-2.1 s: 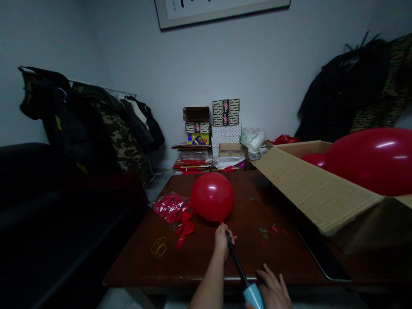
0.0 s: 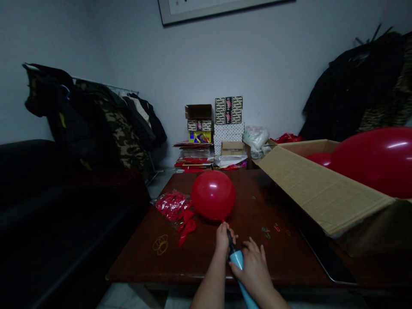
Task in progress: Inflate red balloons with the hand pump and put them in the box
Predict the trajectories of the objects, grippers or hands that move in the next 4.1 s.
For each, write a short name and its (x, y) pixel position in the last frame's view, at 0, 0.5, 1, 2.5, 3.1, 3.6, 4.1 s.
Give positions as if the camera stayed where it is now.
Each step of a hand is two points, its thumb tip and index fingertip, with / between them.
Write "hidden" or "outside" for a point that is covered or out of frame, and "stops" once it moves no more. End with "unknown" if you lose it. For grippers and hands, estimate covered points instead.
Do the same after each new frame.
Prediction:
blue and black hand pump: (239, 268) (257, 302) (252, 291) (252, 287) (239, 265) (259, 304) (250, 287)

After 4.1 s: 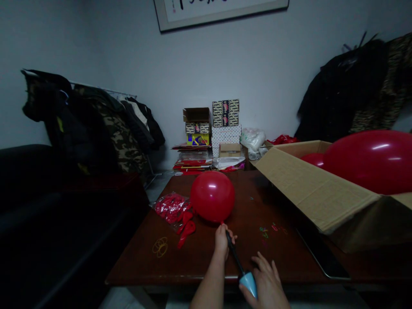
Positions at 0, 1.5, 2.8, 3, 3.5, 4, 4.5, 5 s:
blue and black hand pump: (248, 286) (251, 291) (255, 298) (251, 288) (238, 265) (258, 303) (252, 292) (237, 266)
right hand: (244, 285)/(249, 275) (248, 296)/(254, 289) unknown

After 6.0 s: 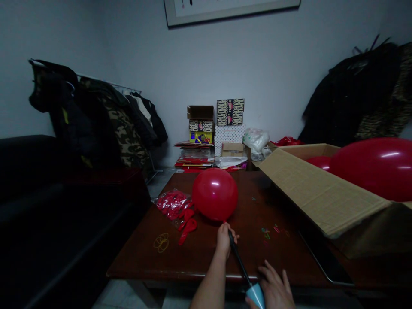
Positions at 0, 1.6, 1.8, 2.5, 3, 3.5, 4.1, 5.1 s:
blue and black hand pump: (253, 293) (251, 286) (241, 267) (250, 285) (261, 307) (254, 291) (243, 265) (261, 287)

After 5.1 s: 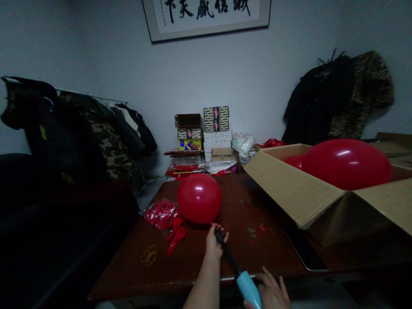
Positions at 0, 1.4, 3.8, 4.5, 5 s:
blue and black hand pump: (247, 287) (234, 260) (244, 284) (232, 264) (250, 298)
right hand: (249, 300)/(255, 293) (232, 259)/(239, 255) unknown

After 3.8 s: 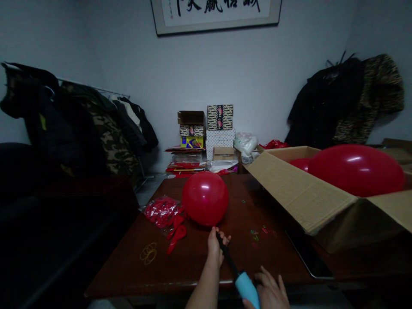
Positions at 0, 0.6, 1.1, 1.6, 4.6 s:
blue and black hand pump: (246, 288) (234, 267) (253, 303) (250, 289) (247, 289)

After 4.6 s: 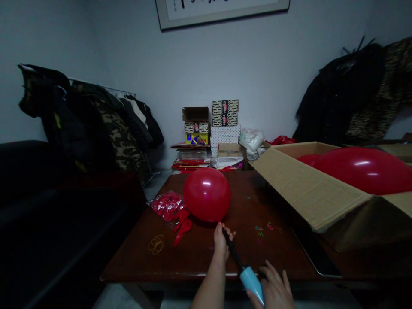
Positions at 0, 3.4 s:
blue and black hand pump: (251, 282) (239, 267)
right hand: (249, 290)/(257, 286) (238, 268)/(244, 266)

